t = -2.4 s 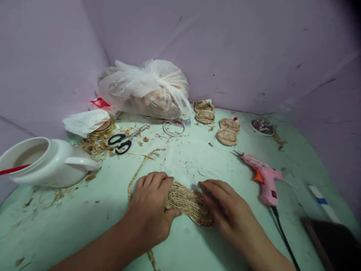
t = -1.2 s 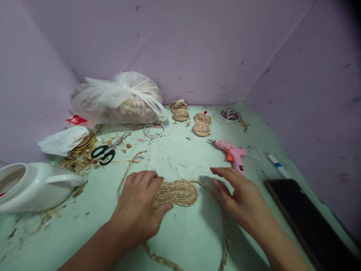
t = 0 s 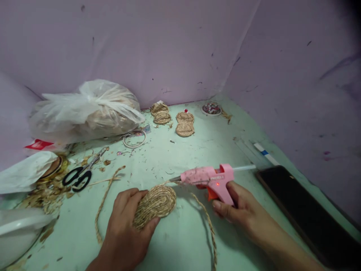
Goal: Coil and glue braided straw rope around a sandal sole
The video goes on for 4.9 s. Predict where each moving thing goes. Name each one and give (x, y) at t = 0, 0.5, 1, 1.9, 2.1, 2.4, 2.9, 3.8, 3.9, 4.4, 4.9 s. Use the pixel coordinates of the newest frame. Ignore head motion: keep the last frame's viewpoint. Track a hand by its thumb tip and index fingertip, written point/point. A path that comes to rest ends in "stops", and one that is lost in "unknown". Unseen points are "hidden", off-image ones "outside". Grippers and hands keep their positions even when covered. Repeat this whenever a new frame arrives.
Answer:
pink hot glue gun: (213, 179) (214, 183) (211, 185) (213, 185) (214, 184) (215, 185) (217, 187) (216, 190) (216, 191) (214, 193) (228, 165)
right hand: (212, 198)/(218, 202) (217, 195)/(210, 200) (213, 195)/(207, 199) (215, 194)/(217, 206) (217, 195)/(218, 208) (220, 197)/(218, 208) (221, 199)/(224, 210) (222, 204)/(219, 212) (221, 204)/(218, 211) (220, 204)/(214, 208) (224, 170)/(224, 180)

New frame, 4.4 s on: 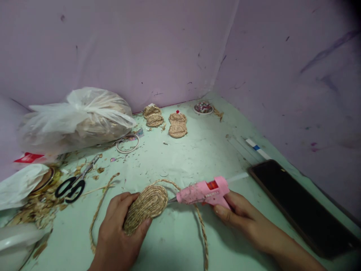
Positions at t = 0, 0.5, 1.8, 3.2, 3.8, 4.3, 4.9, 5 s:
coiled straw sandal sole: (146, 208) (150, 206) (149, 208) (149, 206) (160, 220) (167, 222) stops
pink hot glue gun: (208, 193) (220, 163) (214, 162) stops
braided straw rope: (204, 233) (204, 233) (206, 245) (206, 267) (205, 264) (92, 240) stops
left hand: (144, 214)/(138, 197) (146, 213)/(141, 197) (144, 216)/(141, 199) (146, 212)/(140, 199) (154, 232)/(154, 219) (162, 221)/(168, 195) (167, 216)/(171, 193) (168, 217)/(172, 195)
right hand: (212, 205)/(208, 209) (215, 170)/(217, 179) (179, 197)/(168, 200) (173, 212)/(167, 212) (177, 204)/(167, 201) (174, 202)/(166, 195) (175, 201)/(171, 201) (175, 202)/(172, 202)

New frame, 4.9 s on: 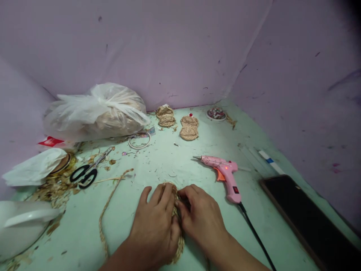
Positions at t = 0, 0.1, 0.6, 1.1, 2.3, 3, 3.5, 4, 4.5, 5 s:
coiled straw sandal sole: (175, 221) (175, 221) (169, 222) (170, 230) (169, 210) (149, 197) (150, 195) (155, 198) (155, 201) (157, 207)
pink hot glue gun: (225, 168) (225, 168) (225, 168) (225, 168) (225, 168) (221, 167) (219, 165) (221, 168) (213, 168) (218, 169)
braided straw rope: (102, 226) (102, 227) (208, 260) (207, 268) outside (189, 254) stops
left hand: (174, 215)/(179, 193) (174, 215)/(179, 195) (155, 200)/(159, 183) (153, 196)/(157, 187) unknown
right hand: (182, 202)/(178, 200) (182, 202)/(179, 202) (182, 202)/(178, 201) (185, 210)/(179, 199) (184, 207)/(181, 199) (218, 179)/(226, 184) (223, 183)/(222, 181) (217, 193)/(213, 186) (222, 184)/(214, 172) (228, 188)/(217, 181)

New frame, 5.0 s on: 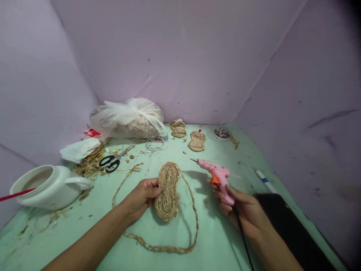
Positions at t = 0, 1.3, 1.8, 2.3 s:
coiled straw sandal sole: (168, 191) (152, 170) (148, 171) (159, 185)
pink hot glue gun: (218, 174) (162, 211) (190, 182) (216, 181)
braided straw rope: (188, 249) (182, 187) (193, 162) (193, 162)
left hand: (167, 191)/(168, 190) (150, 171)/(148, 168) (146, 171)/(147, 167) (159, 182)/(162, 181)
right hand: (224, 187)/(216, 182) (161, 243)/(163, 226) (185, 201)/(191, 199) (204, 191)/(198, 195)

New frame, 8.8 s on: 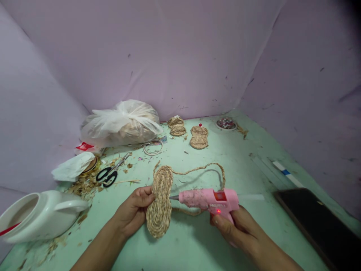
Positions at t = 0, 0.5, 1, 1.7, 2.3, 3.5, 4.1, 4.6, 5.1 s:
coiled straw sandal sole: (160, 202) (155, 208) (149, 214) (151, 216) (152, 218) (154, 212) (183, 192) (154, 229) (161, 225)
pink hot glue gun: (214, 202) (239, 180) (229, 157) (230, 160) stops
braided straw rope: (221, 169) (221, 169) (221, 169) (218, 179) (215, 185) (183, 254) (225, 235) (221, 176) (228, 175)
right hand: (212, 215)/(222, 232) (236, 185)/(228, 199) (230, 161)/(234, 161) (185, 194)/(167, 190) (174, 202)/(164, 210) (177, 203)/(163, 198) (210, 174)/(197, 168) (176, 204)/(168, 204) (181, 209)/(168, 210)

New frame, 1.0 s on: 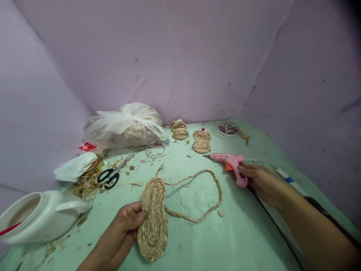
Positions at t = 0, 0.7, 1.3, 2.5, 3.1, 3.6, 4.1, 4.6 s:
coiled straw sandal sole: (153, 218) (154, 221) (155, 222) (158, 216) (190, 196) (158, 234) (165, 230) (164, 227)
braided straw rope: (220, 194) (225, 186) (223, 192) (192, 265) (239, 229) (237, 179) (246, 182) (245, 181)
left hand: (152, 215)/(158, 208) (153, 218)/(161, 213) (152, 218)/(159, 213) (156, 212)/(159, 208) (196, 201)/(195, 196) (126, 260)/(141, 234) (149, 239)/(164, 210) (151, 241)/(160, 224)
right hand: (234, 166)/(238, 167) (189, 199)/(171, 193) (179, 206)/(168, 214) (181, 207)/(168, 202) (219, 179)/(204, 173) (180, 209)/(171, 208) (185, 214)/(170, 214) (174, 222)/(173, 223)

